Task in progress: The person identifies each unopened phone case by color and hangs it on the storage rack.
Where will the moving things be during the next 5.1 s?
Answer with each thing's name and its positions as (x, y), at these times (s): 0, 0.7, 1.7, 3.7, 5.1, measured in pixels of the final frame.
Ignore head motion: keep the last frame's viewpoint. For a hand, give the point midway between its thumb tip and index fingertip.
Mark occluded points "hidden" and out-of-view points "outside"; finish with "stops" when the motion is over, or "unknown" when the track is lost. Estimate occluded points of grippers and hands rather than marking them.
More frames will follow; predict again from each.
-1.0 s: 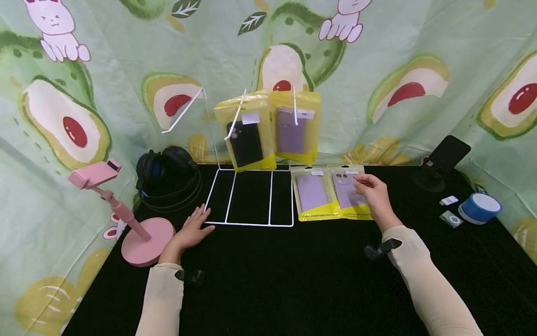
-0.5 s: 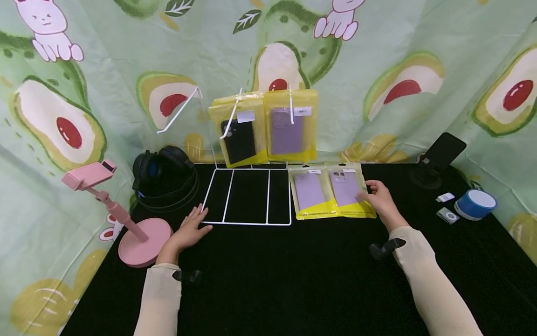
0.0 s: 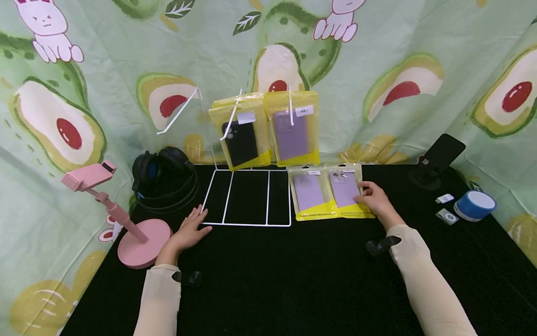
purple phone case in yellow pouch: (347, 190) (360, 192) (315, 173) (294, 144) (290, 132)
right hand: (356, 190) (371, 190) (341, 175) (314, 159) (323, 191)

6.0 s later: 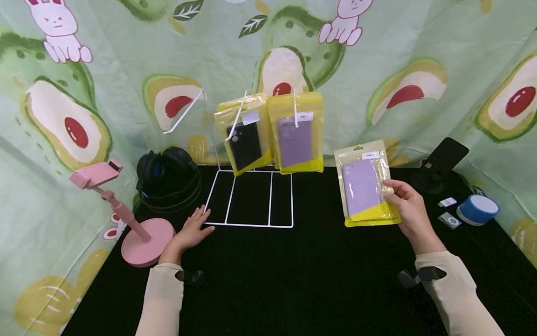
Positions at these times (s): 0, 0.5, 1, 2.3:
purple phone case in yellow pouch: (365, 185) (352, 172) (312, 177) (296, 143)
right hand: (379, 187) (378, 177) (339, 178) (325, 174)

